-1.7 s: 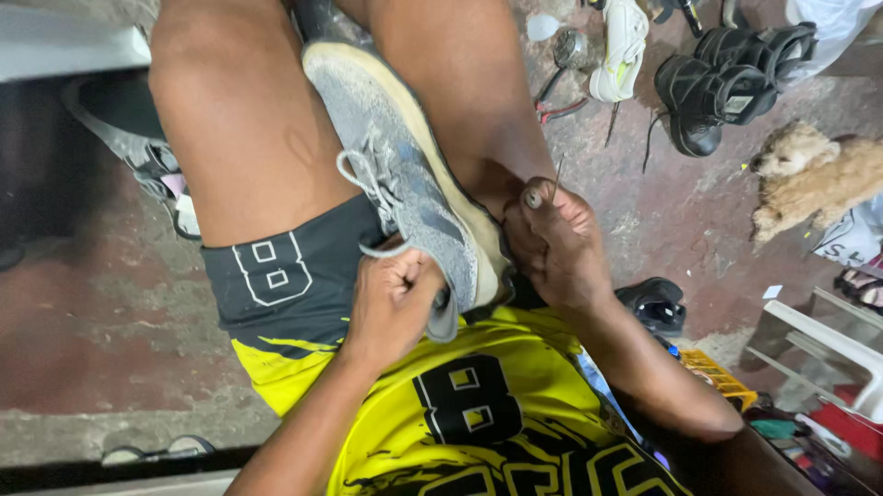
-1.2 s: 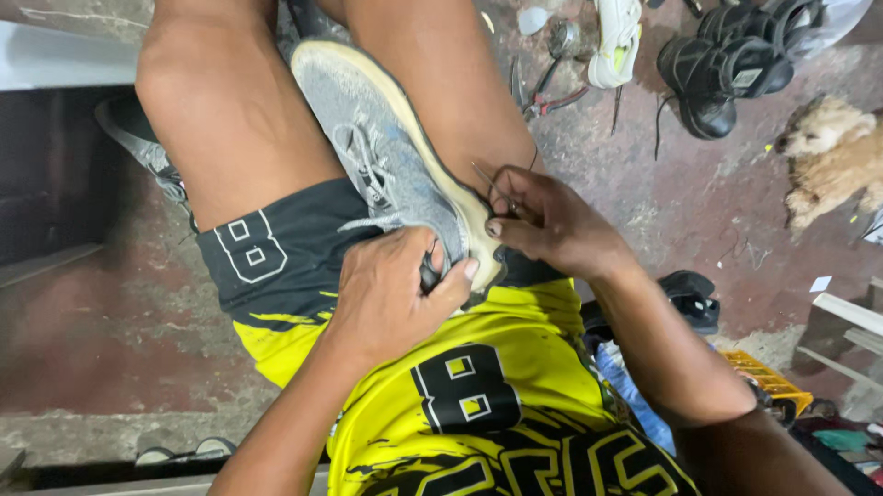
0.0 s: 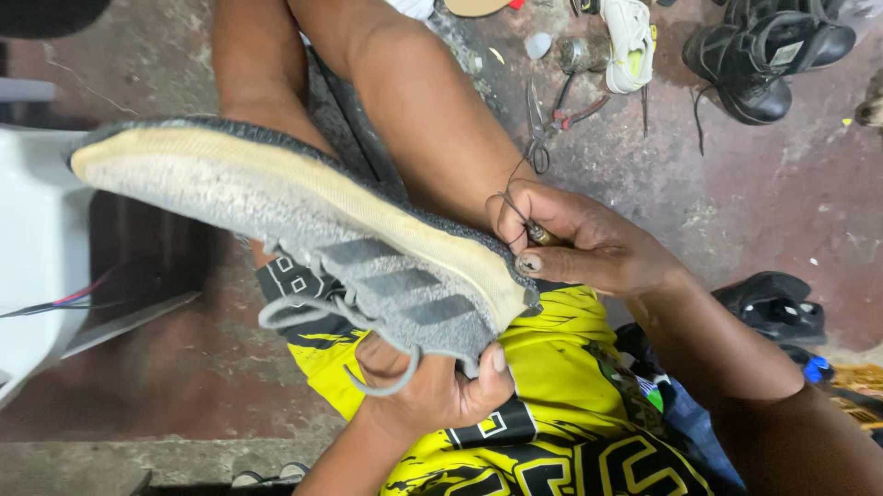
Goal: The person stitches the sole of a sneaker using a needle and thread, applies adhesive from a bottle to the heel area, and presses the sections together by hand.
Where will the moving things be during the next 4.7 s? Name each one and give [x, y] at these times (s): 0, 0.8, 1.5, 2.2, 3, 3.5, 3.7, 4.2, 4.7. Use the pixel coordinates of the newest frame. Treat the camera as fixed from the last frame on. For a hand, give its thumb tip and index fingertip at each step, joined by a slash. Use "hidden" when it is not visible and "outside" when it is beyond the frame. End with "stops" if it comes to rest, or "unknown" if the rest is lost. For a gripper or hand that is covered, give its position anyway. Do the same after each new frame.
gray sneaker with cream sole: [324, 234] [355, 281] [330, 256] [335, 248] [339, 263] [363, 251] [371, 246] [380, 223] [393, 209]
stitching awl with yellowish handle: [537, 233] [509, 258] [472, 295] [464, 285] [479, 283] [493, 284] [495, 278] [489, 252] [501, 234]
thin black thread: [516, 171] [507, 190] [468, 195] stops
left hand: [493, 343]/[485, 297] [465, 369]/[442, 363] [435, 350]/[418, 335] [432, 349]/[420, 333] [439, 359]/[423, 346] [429, 356]/[427, 341] [432, 346]/[432, 331] [427, 313]/[418, 306] [434, 290]/[421, 288]
right hand: [520, 267]/[525, 253] [495, 283]/[491, 275] [471, 310]/[459, 285] [470, 304]/[457, 276] [471, 298]/[467, 294] [479, 322]/[483, 300] [483, 316]/[487, 295] [482, 277]/[479, 265] [504, 235]/[494, 244]

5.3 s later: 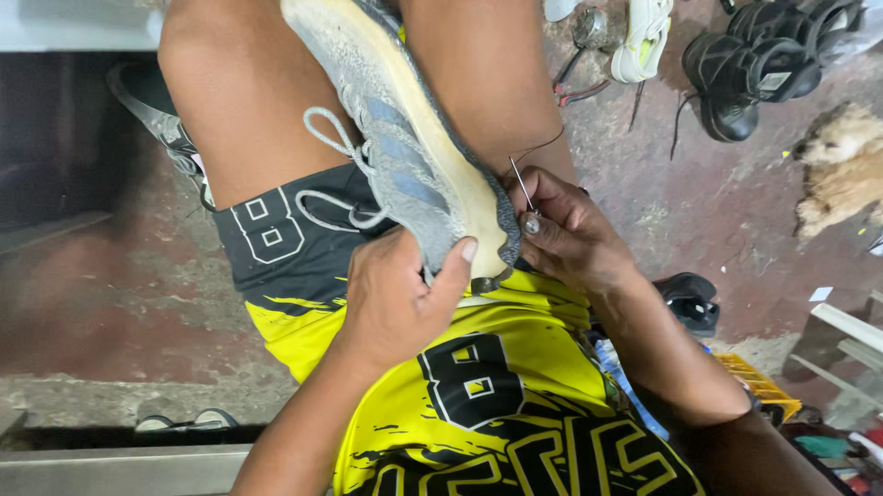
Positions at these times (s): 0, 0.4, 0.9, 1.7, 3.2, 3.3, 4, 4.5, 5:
gray sneaker with cream sole: [411, 145] [423, 135] [424, 177] [421, 170] stops
stitching awl with yellowish handle: [531, 214] [533, 210] [528, 228] [517, 229] [526, 259] [532, 263] hidden hidden hidden
left hand: [469, 248]/[453, 240] [500, 263]/[467, 273] [472, 264]/[457, 249] [491, 257]/[469, 239] [474, 242]/[467, 237] [478, 243]/[469, 237] [490, 249]/[473, 242] [495, 262]/[471, 252] [501, 265]/[469, 258]
right hand: [523, 220]/[519, 216] [541, 228]/[524, 204] [511, 247]/[516, 235] [495, 257]/[508, 244] [547, 270]/[516, 243] [550, 275]/[519, 245] [543, 278]/[515, 252] [542, 282]/[524, 269] [518, 265]/[525, 260]

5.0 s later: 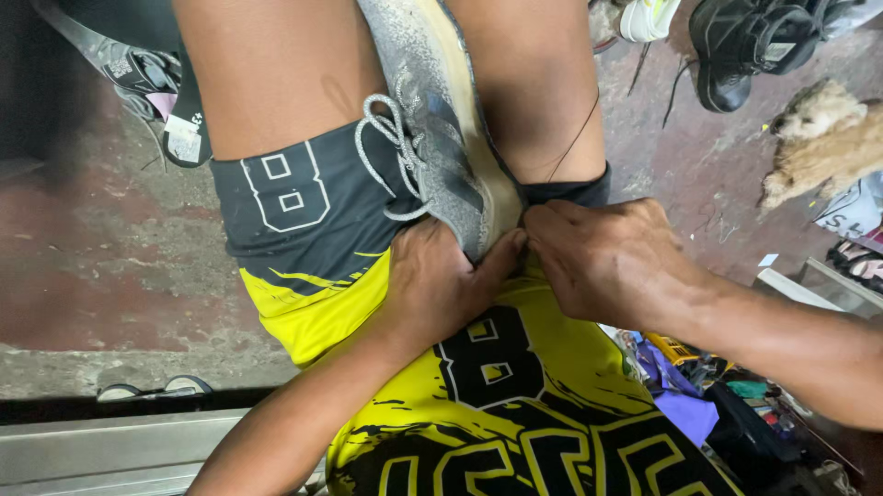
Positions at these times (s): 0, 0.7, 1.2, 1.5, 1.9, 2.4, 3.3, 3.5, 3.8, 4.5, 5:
gray sneaker with cream sole: [439, 127] [439, 146] [440, 140] [439, 139] [442, 144] [442, 144] [434, 150] [434, 152] [439, 129] [439, 129] [458, 128]
stitching awl with yellowish handle: hidden [585, 239] [598, 235] [580, 235] hidden hidden [582, 241] [597, 238] [596, 252] [577, 250] [564, 248]
thin black thread: [574, 141] [555, 151] [574, 152] [579, 147] [582, 141] [582, 142] [565, 158] [563, 160] [564, 147] [620, 149] [621, 152]
left hand: [520, 244]/[481, 234] [279, 252]/[265, 244] [472, 249]/[464, 246] [448, 221]/[448, 218] [457, 230]/[433, 241] [446, 245]/[446, 243] [467, 243]/[453, 242] [467, 238]/[462, 230] [432, 258]/[412, 234] [546, 262]/[543, 248] [515, 247]/[505, 258]
right hand: [541, 245]/[550, 241] [565, 248]/[554, 233] [569, 239]/[561, 234] [554, 244]/[550, 230] [556, 244]/[550, 237] [558, 247]/[555, 241] [556, 251]/[602, 246] [591, 251]/[632, 245] [584, 250]/[617, 256] [542, 308]/[544, 243] [534, 269]/[536, 272]

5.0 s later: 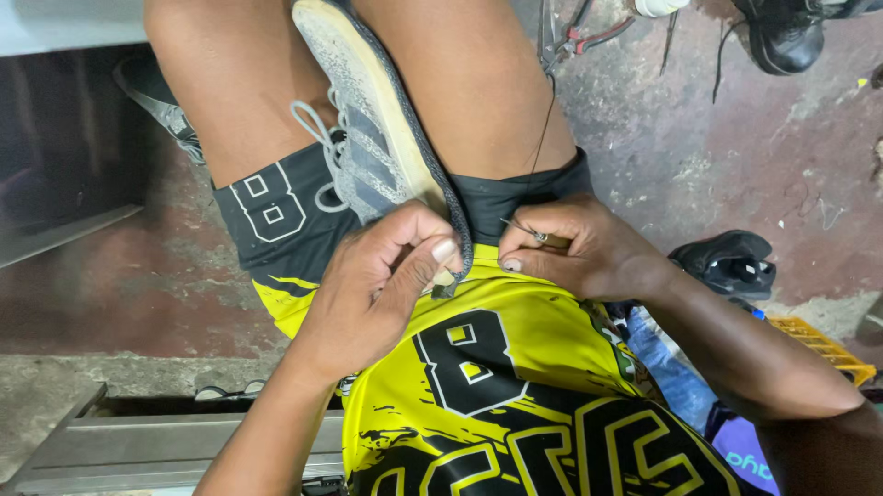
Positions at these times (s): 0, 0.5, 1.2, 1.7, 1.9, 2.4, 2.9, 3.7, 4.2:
gray sneaker with cream sole: [384, 138] [376, 120] [373, 133] [371, 130] [370, 137] [378, 127] [396, 165] [409, 148] [403, 142]
stitching awl with yellowish handle: [542, 238] [575, 234] [576, 253] [504, 258] [587, 136] [566, 187] [541, 247] [544, 237] [532, 229]
thin black thread: [544, 135] [544, 125] [509, 248] [523, 154] [524, 195] [548, 156] [560, 165] stops
left hand: [446, 243]/[444, 254] [467, 276]/[481, 225] [469, 261]/[483, 195] [491, 291]/[483, 171] [489, 299]/[472, 169] [497, 279]/[480, 143] [339, 248]/[343, 229] [352, 224]/[357, 233] [452, 241]/[438, 236]
right hand: [510, 262]/[516, 265] [542, 270]/[550, 269] [561, 283]/[573, 285] [480, 269]/[485, 263] [595, 163]/[610, 159] [586, 239]/[567, 197] [513, 284]/[501, 209] [484, 267]/[502, 199] [493, 263]/[514, 195]

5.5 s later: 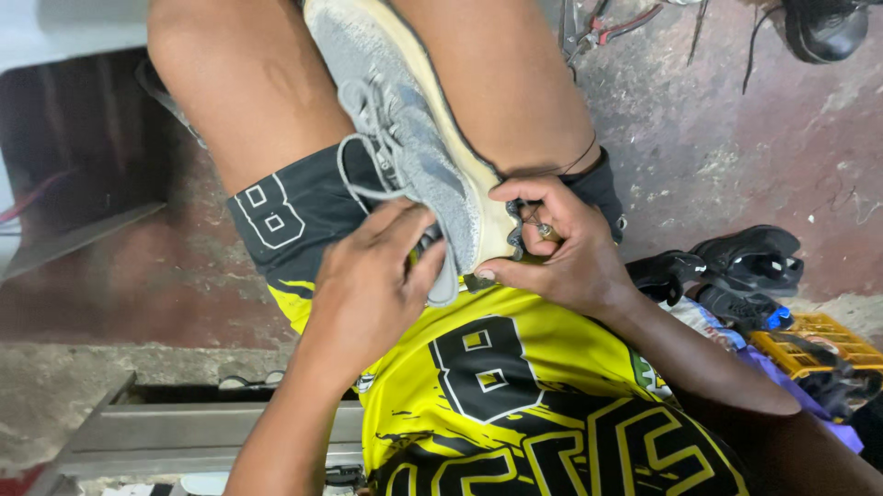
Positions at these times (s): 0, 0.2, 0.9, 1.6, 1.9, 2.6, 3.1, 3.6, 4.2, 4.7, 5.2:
gray sneaker with cream sole: [421, 149] [421, 149] [416, 144] [415, 155] [407, 149] [389, 131] [376, 129] [399, 154] [396, 143] [398, 150] [400, 149]
stitching awl with yellowish handle: [546, 230] [545, 234] [565, 227] [579, 172] [529, 180] [509, 171] [488, 133] [539, 155] [517, 221] [556, 229] [522, 252]
thin black thread: [582, 154] [582, 156] [587, 152] [577, 138] [568, 142] [551, 129] [562, 121] [562, 104] [553, 137] [579, 146] [579, 146]
left hand: [432, 254]/[427, 226] [440, 255]/[431, 248] [412, 243]/[410, 251] [432, 251]/[439, 239] [421, 253]/[416, 261] [452, 244]/[409, 265] [451, 237]/[399, 265] [420, 234]/[420, 218] [469, 244]/[444, 225] [454, 246]/[436, 222] [453, 247]/[438, 222]
right hand: [487, 275]/[497, 201] [488, 288]/[497, 193] [528, 261]/[535, 232] [568, 177]/[573, 194] [495, 178]/[518, 210] [475, 168]/[509, 204] [455, 135]/[478, 169] [510, 161]/[507, 180] [482, 245]/[492, 241] [552, 233]/[533, 214] [527, 259]/[492, 235]

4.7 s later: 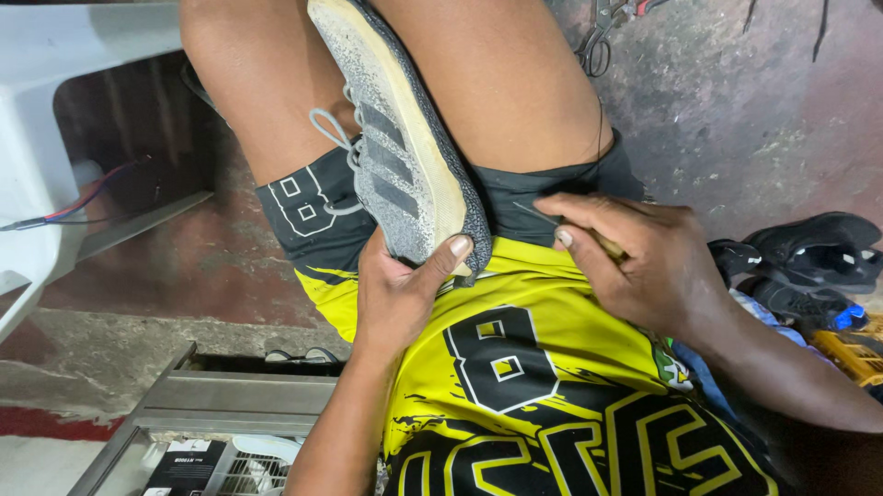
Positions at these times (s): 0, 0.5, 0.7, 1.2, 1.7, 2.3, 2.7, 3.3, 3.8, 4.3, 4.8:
stitching awl with yellowish handle: [568, 226] [532, 249] [535, 250] [532, 252] [530, 251] [523, 249] [522, 250] [515, 244] [509, 239] hidden hidden
left hand: [463, 242]/[448, 217] [462, 243]/[449, 217] [463, 241]/[450, 216] [468, 241]/[453, 222] [470, 241]/[444, 222] [471, 247]/[451, 225] [473, 246]/[447, 222] [483, 251]/[456, 228] [480, 252]/[447, 222] stops
right hand: [564, 230]/[545, 210] [537, 256]/[501, 231] [540, 256]/[505, 229] [547, 260]/[505, 228] [556, 261]/[508, 228] [558, 261]/[512, 226] [557, 259]/[510, 226] [532, 305]/[524, 233] [551, 260]/[516, 228] [528, 261]/[504, 234] [502, 244]/[515, 239]

